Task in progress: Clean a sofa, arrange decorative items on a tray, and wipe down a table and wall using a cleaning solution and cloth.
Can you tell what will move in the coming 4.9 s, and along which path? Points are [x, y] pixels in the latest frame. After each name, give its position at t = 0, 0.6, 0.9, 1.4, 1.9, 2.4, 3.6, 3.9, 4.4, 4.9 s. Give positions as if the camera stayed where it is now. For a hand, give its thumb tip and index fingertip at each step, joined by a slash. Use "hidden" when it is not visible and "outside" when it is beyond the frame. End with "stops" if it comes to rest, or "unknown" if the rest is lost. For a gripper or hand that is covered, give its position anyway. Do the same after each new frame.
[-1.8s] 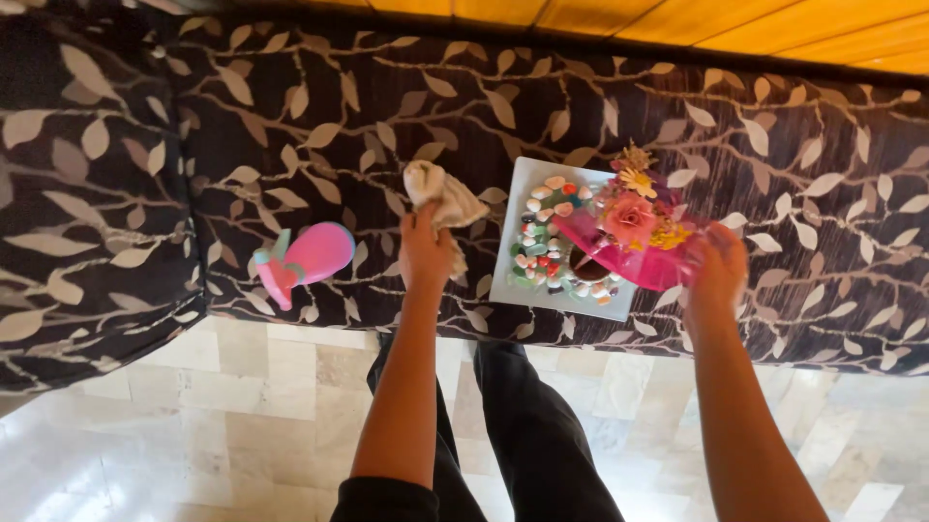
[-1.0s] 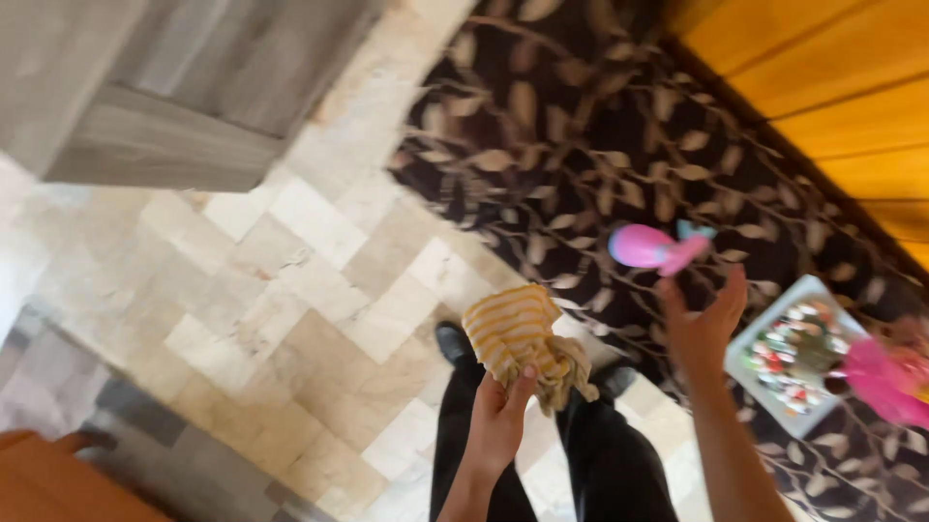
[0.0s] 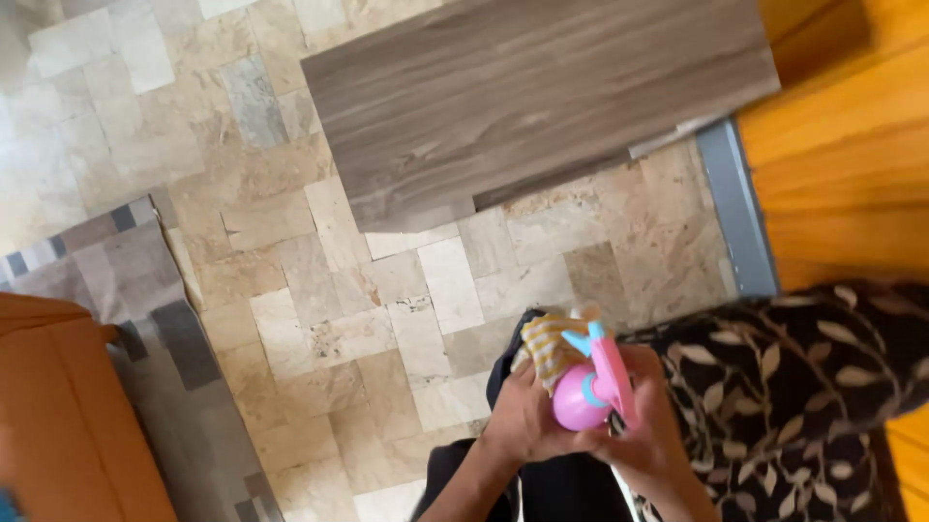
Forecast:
yellow and white striped cloth: [550, 344] [424, 205] [358, 117] [549, 6] outside outside [531, 58] [429, 108] [359, 185] [347, 303]
pink spray bottle: [588, 389] [536, 221] [521, 224] [673, 228] [798, 178] [767, 129] [774, 160] [751, 168] [596, 211] [490, 237]
left hand: [605, 435]/[586, 366] [432, 213]/[435, 198] [379, 133]/[370, 112] [606, 19]/[587, 16] outside [604, 5]/outside [595, 85]/[561, 68] [461, 143]/[438, 142] [389, 214]/[367, 207] [361, 319]/[351, 309]
right hand: [587, 440]/[601, 353] [520, 181]/[520, 152] [495, 175]/[490, 164] [662, 182]/[672, 144] [797, 123]/[792, 105] [768, 79]/[764, 43] [771, 124]/[764, 115] [742, 136]/[736, 91] [546, 197]/[542, 177] [435, 230]/[442, 221]

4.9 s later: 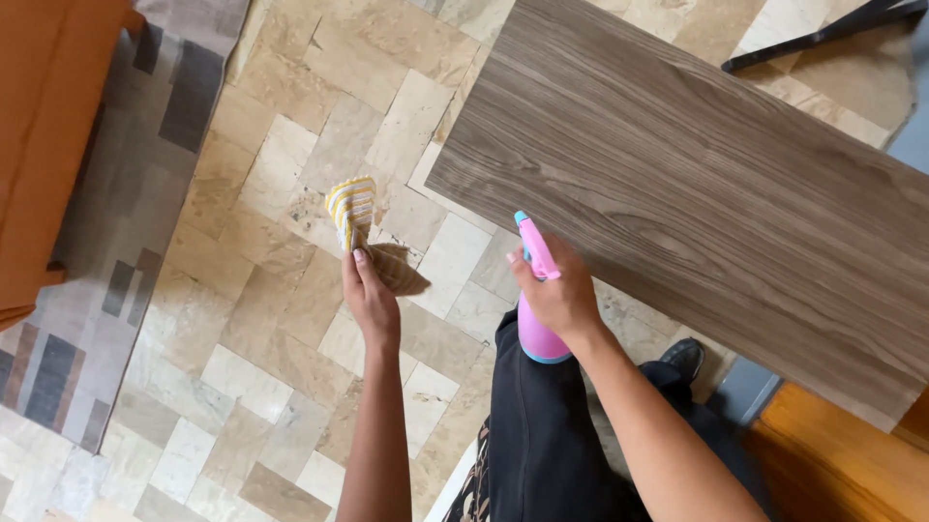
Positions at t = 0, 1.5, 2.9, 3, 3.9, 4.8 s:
yellow and white striped cloth: [363, 229] [671, 179] outside [812, 102] [721, 181] [579, 85]
pink spray bottle: [540, 302] [815, 362] outside outside outside outside
left hand: [363, 256]/[361, 236] [647, 205]/[616, 213] [901, 203]/outside [785, 124]/[790, 86] [694, 225]/[688, 186] [588, 154]/[553, 112]
right hand: [505, 258]/[519, 255] [839, 320]/[875, 276] outside outside outside outside

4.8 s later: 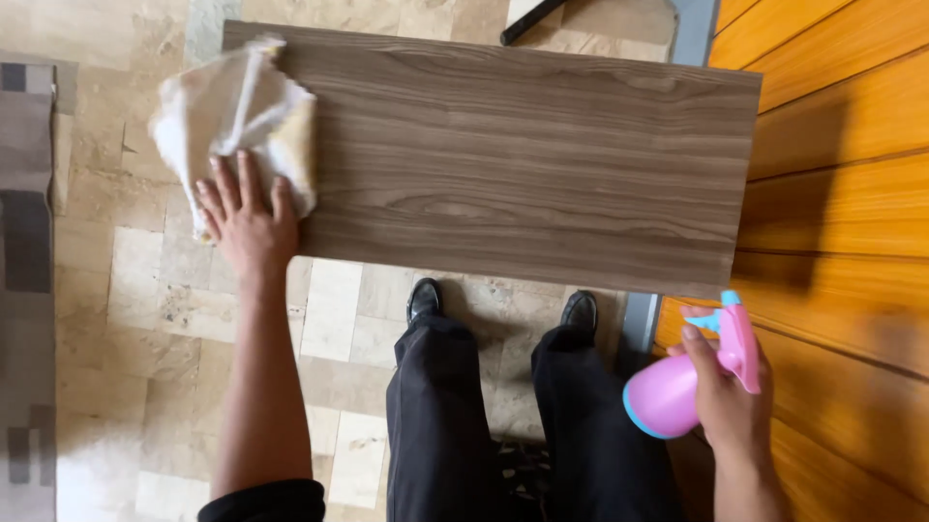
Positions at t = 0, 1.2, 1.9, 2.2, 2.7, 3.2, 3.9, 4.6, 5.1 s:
yellow and white striped cloth: [237, 123] [643, 143] [267, 214] [235, 294] [122, 334] outside outside outside outside
pink spray bottle: [682, 383] [699, 315] [548, 293] [416, 294] [167, 310] outside outside outside outside
left hand: [278, 179]/[239, 152] [676, 190]/[676, 140] [210, 234]/[226, 239] [128, 292]/[162, 296] outside outside outside outside outside
right hand: [689, 336]/[721, 297] [727, 222]/[759, 181] [507, 235]/[509, 228] [293, 244]/[334, 180] unknown

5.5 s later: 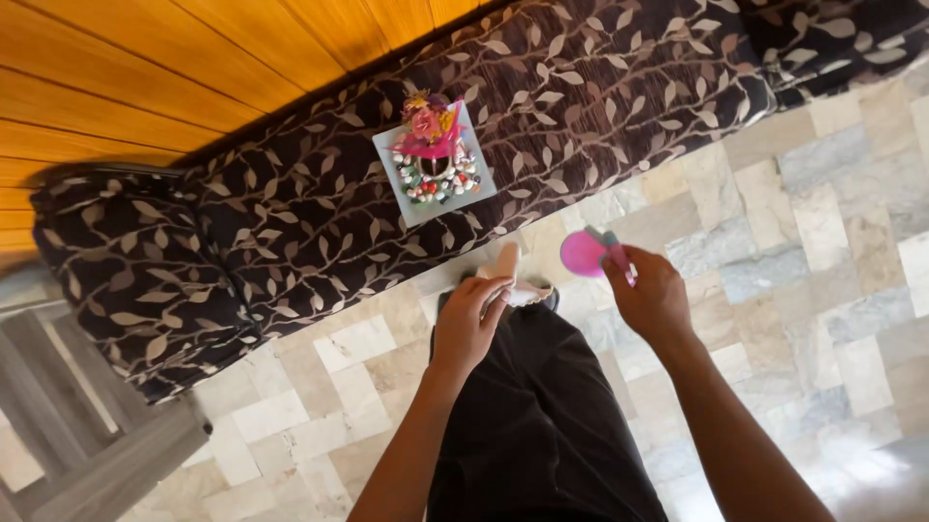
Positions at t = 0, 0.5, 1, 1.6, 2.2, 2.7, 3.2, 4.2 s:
yellow and white striped cloth: [507, 276] [544, 151] [545, 136] [545, 136] [545, 136] [545, 136] hidden hidden
pink spray bottle: [592, 254] [602, 122] [590, 105] [591, 106] [591, 106] [591, 106] hidden hidden
square tray with colorful pebbles: [434, 165] [434, 165] [434, 165] [426, 166] [471, 222] [441, 407] outside outside
flower bouquet in pink wrap: [428, 128] [428, 128] [428, 128] [440, 131] [459, 187] [382, 366] outside outside
left hand: [511, 297]/[514, 284] [545, 158]/[552, 136] [402, 212]/[393, 210] [414, 189]/[397, 189] [477, 262]/[448, 273] [457, 474]/[431, 471] outside outside
right hand: [600, 262]/[618, 252] [604, 106]/[616, 114] [578, 86]/[589, 84] [456, 125]/[459, 140] [478, 174]/[479, 167] [423, 325]/[408, 323] [288, 509]/[276, 499] outside

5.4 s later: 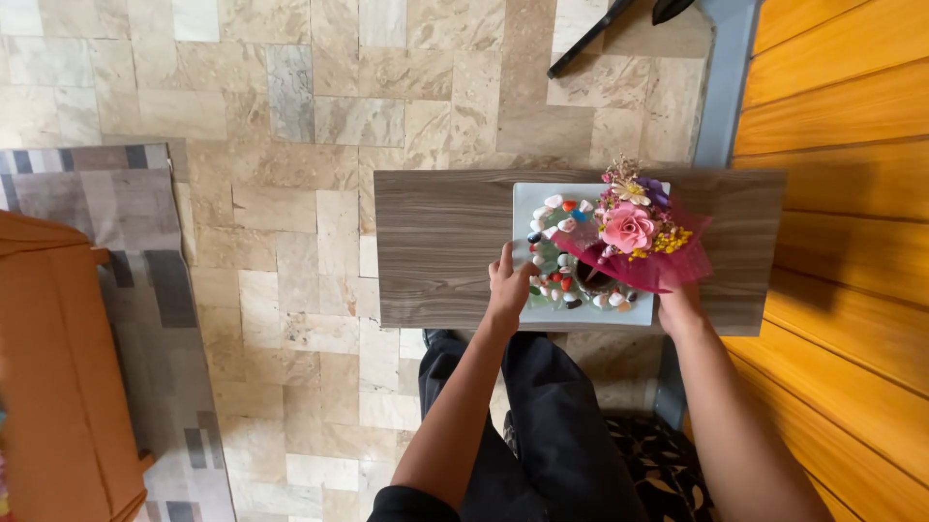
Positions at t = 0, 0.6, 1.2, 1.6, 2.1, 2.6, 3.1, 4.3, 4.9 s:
square tray with colorful pebbles: [585, 257] [776, 356] stops
flower bouquet in pink wrap: [631, 232] [615, 221] stops
gray-brown wooden side table: [575, 251] [575, 251] [577, 252] [573, 242] [559, 210] [510, 217] [475, 243] [549, 265] [670, 334]
left hand: [540, 273]/[512, 245] [511, 259]/[486, 233] [395, 275]/[391, 293] [395, 291]/[396, 310] [437, 366]/[441, 369] [393, 389]/[360, 397] [405, 352]/[384, 318] [480, 376]/[460, 336] [593, 428]/[571, 388]
right hand: [642, 244]/[650, 236] [644, 234]/[662, 222] [727, 283]/[765, 285] [724, 247]/[752, 242] [689, 148]/[731, 112] [600, 240]/[612, 227] [538, 362]/[557, 360] [608, 389]/[618, 389] [608, 449]/[665, 443]

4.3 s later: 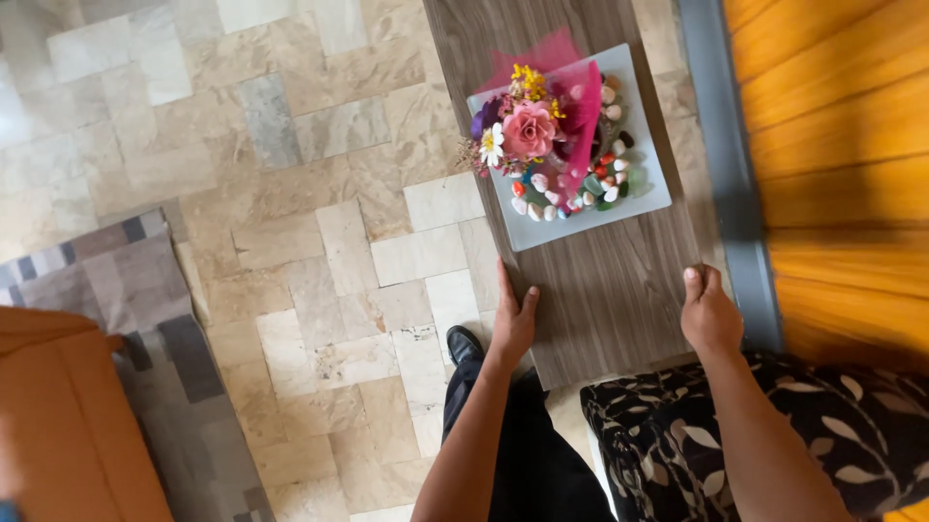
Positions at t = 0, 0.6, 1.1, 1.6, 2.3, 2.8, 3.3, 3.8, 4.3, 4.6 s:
flower bouquet in pink wrap: [531, 130] [531, 130] [531, 130] [531, 130] [531, 130] [867, 169] [922, 157] outside stops
gray-brown wooden side table: [573, 160] [746, 189] [756, 190] [772, 184] [837, 160] [861, 161] stops
left hand: [537, 285]/[499, 253] [690, 319]/[645, 290] [637, 272]/[642, 252] [645, 79]/[609, 69] [733, 49]/[699, 40] [833, 143]/[845, 122] [893, 174]/[850, 134] [902, 158]/[849, 126] [769, 173]/[718, 147] [616, 270]/[610, 227]
right hand: [690, 273]/[700, 277] [717, 342]/[784, 313] [764, 319]/[828, 297] [704, 317]/[795, 321] [760, 293]/[852, 305] [759, 300]/[854, 309] [764, 297]/[859, 306] [761, 297]/[856, 307] [753, 304]/[846, 307] [704, 393]/[752, 399]

